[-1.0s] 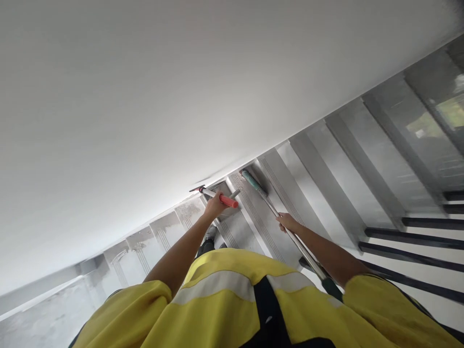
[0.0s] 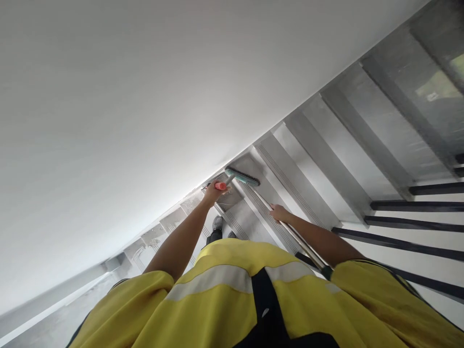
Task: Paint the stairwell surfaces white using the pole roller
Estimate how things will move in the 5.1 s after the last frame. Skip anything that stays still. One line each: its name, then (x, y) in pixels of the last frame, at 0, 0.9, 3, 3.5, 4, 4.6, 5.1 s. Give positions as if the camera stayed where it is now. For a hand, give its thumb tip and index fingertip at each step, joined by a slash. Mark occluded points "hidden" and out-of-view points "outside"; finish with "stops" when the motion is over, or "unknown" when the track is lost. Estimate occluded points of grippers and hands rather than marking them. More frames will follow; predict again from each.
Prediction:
green broom with long metal handle: (265, 201) (272, 209) (280, 206) (275, 192) (274, 193) (274, 190) (278, 186)
right hand: (270, 215)/(270, 209) (278, 226)/(276, 219) (291, 231)/(288, 223) (275, 204)/(277, 203) (273, 205)/(276, 204) (272, 195)/(275, 195) (276, 186)/(276, 186)

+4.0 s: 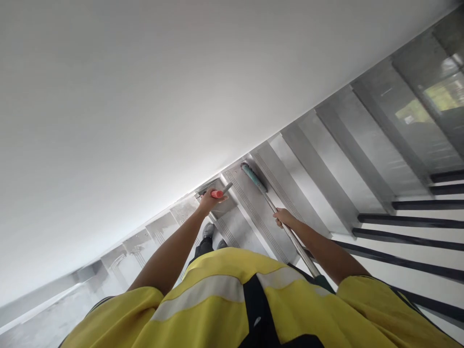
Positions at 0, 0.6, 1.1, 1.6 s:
green broom with long metal handle: (270, 203) (269, 200) (274, 196) (268, 193)
right hand: (268, 215)/(271, 214) (268, 205)/(270, 204) (271, 196)/(272, 196) (266, 193)/(268, 194)

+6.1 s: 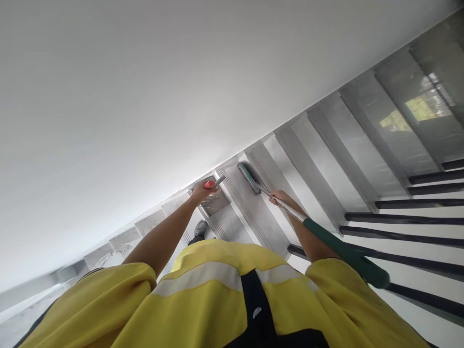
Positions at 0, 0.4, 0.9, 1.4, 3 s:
green broom with long metal handle: (270, 195) (267, 202) (266, 190) (239, 208) (262, 210)
metal dustpan with red-tipped handle: (212, 194) (211, 194) (209, 193) (208, 195) (201, 200)
left hand: (221, 190)/(212, 186) (221, 190)/(213, 185) (221, 189)/(212, 185) (221, 188)/(212, 184) (212, 194)/(205, 189)
right hand: (266, 197)/(267, 197) (279, 204)/(275, 204) (274, 202)/(270, 192) (247, 214)/(242, 209) (272, 220)/(269, 211)

